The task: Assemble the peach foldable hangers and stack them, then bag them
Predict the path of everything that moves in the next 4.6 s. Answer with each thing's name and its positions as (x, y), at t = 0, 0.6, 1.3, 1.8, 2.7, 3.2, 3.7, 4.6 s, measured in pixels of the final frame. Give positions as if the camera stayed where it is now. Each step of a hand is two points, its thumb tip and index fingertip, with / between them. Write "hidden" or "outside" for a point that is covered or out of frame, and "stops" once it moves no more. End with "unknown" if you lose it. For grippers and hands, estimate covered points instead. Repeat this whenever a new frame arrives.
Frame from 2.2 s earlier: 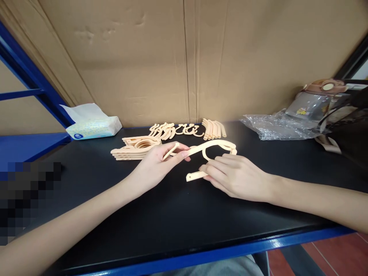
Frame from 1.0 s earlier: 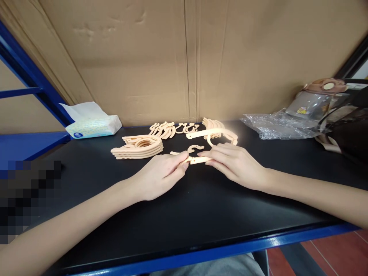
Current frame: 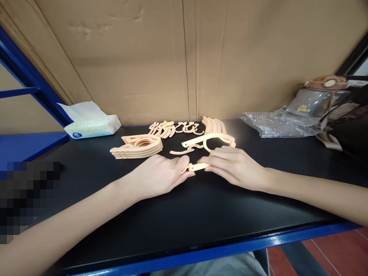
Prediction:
peach foldable hanger with hook: (221, 144) (222, 143) (221, 144) (221, 146) (220, 147) (219, 148) (218, 147) (223, 161)
small peach hanger end piece: (186, 169) (187, 169) (186, 170) (187, 173) (186, 171) (185, 173) (184, 173) (185, 178)
left hand: (191, 171)/(178, 174) (192, 175)/(178, 178) (193, 173)/(177, 175) (192, 176)/(178, 173) (191, 172)/(179, 174) (190, 176)/(178, 176) (188, 177)/(178, 178) (180, 181)/(181, 183)
right hand: (207, 169)/(201, 164) (208, 170)/(203, 166) (207, 171)/(201, 167) (207, 172)/(201, 168) (206, 171)/(200, 169) (205, 172)/(201, 169) (204, 170)/(199, 167) (214, 143)/(212, 149)

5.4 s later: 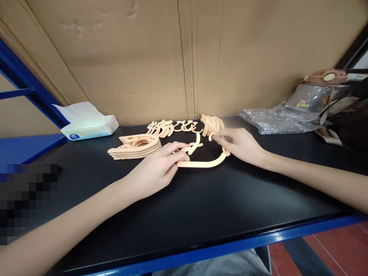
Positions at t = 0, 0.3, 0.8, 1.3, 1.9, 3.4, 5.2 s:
peach foldable hanger with hook: (215, 156) (214, 160) (212, 162) (210, 169) (205, 180) (178, 171) (178, 166)
small peach hanger end piece: (182, 158) (182, 164) (184, 169) (192, 161) (194, 161) (188, 149) (187, 148)
small peach hanger end piece: (189, 147) (189, 147) (189, 147) (189, 147) (189, 147) (204, 155) (216, 159)
left hand: (175, 161)/(187, 166) (181, 169)/(184, 170) (184, 176)/(188, 173) (186, 166)/(187, 165) (200, 171)/(182, 167) (180, 154)/(183, 154) unknown
right hand: (217, 138)/(213, 141) (216, 139)/(214, 142) (219, 142)/(214, 147) (215, 159)/(211, 165) (207, 172)/(209, 175) (214, 154)/(206, 151) (216, 166)/(234, 163)

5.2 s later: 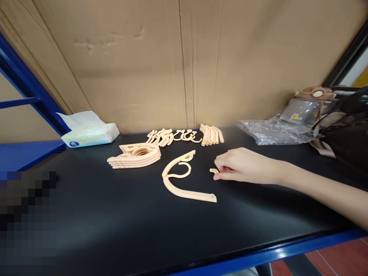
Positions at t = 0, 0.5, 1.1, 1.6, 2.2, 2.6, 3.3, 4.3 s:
peach foldable hanger with hook: (178, 176) (178, 176) (179, 178) (177, 175) (183, 179) (187, 175) (189, 169) (191, 169)
small peach hanger end piece: (216, 171) (214, 170) (219, 173) (218, 165) (216, 164) (210, 164) (212, 165) (212, 167)
right hand: (215, 177)/(233, 175) (215, 177)/(233, 175) (215, 180)/(223, 172) (217, 171)/(222, 169) (216, 168)/(220, 170) (212, 167)/(218, 171) (212, 165)/(219, 171) (208, 171)/(217, 174)

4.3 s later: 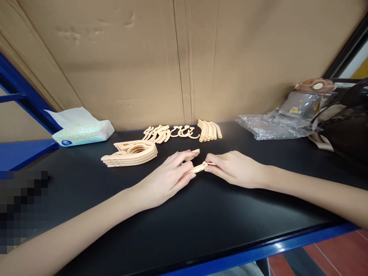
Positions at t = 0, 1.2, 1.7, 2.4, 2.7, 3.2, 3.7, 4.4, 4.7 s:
peach foldable hanger with hook: (189, 166) (189, 165) (190, 167) (184, 172) (180, 176) (184, 183) (195, 173) (203, 179) (202, 176)
small peach hanger end piece: (209, 163) (210, 165) (213, 168) (215, 172) (212, 178) (199, 183) (201, 166) hidden hidden
left hand: (193, 175)/(191, 181) (194, 175)/(201, 178) (195, 177)/(195, 184) (191, 170)/(191, 174) (186, 167)/(190, 163) (185, 160)/(189, 160) (173, 166)/(195, 156) (193, 195)/(199, 154) (192, 191)/(201, 159)
right hand: (206, 168)/(215, 170) (208, 169)/(216, 167) (209, 170)/(216, 169) (211, 177)/(217, 176) (216, 183)/(215, 187) (210, 207)/(212, 196) (211, 165)/(203, 160) (209, 161)/(200, 159) (209, 154)/(214, 160)

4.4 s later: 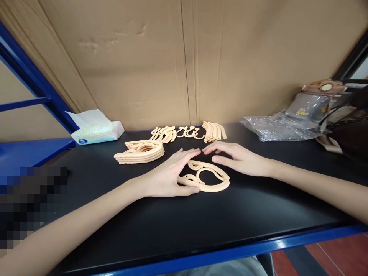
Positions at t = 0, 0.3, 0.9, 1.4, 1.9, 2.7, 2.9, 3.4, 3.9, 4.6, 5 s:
peach foldable hanger with hook: (207, 177) (206, 175) (199, 162) (155, 124) (141, 144) stops
pair of curved peach hanger arms: (221, 130) (221, 130) (221, 130) (221, 130) (221, 130) (221, 130) (221, 130) (221, 130) (221, 130) (225, 130) (209, 140)
left hand: (197, 191)/(204, 153) (197, 188)/(205, 158) (192, 175)/(199, 149) (156, 140)/(153, 111) (138, 151)/(147, 131) (138, 152)/(146, 132) (136, 156)/(145, 132) (180, 152)/(182, 130) (198, 182)/(205, 165) (199, 183)/(205, 166) (195, 165)/(195, 144)
right hand: (213, 159)/(205, 158) (213, 153)/(217, 159) (211, 160)/(218, 166) (211, 156)/(211, 160) (210, 160)/(210, 165) (211, 161)/(211, 167) (211, 161)/(211, 166) (210, 160)/(210, 166) (215, 143)/(215, 148) (230, 135)/(232, 135) (225, 144)/(225, 143)

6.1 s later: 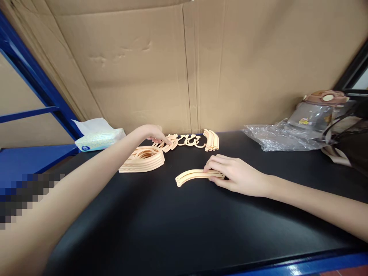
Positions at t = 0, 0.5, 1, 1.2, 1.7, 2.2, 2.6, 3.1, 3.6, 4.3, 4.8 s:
pair of small peach hanger end pieces: (159, 141) (164, 131) (190, 154) (189, 154) (196, 161) (201, 160) (200, 161) stops
peach hanger hook: (182, 140) (182, 140) (182, 140) (182, 140) (182, 140) (182, 140) (182, 140) (182, 140) (182, 140) (186, 130) (190, 122)
left hand: (171, 147)/(160, 143) (167, 137)/(160, 135) (197, 158)/(186, 160) (195, 161)/(187, 165) (198, 167)/(199, 154) (191, 163)/(196, 163) (190, 163)/(195, 164) (189, 167)/(196, 166) (190, 161)/(194, 159) (186, 140)/(186, 143) (188, 135)/(190, 138)
right hand: (212, 177)/(208, 177) (212, 177)/(207, 176) (211, 169)/(211, 167) (213, 162)/(210, 155) (209, 159)/(205, 158) (212, 158)/(211, 159) stops

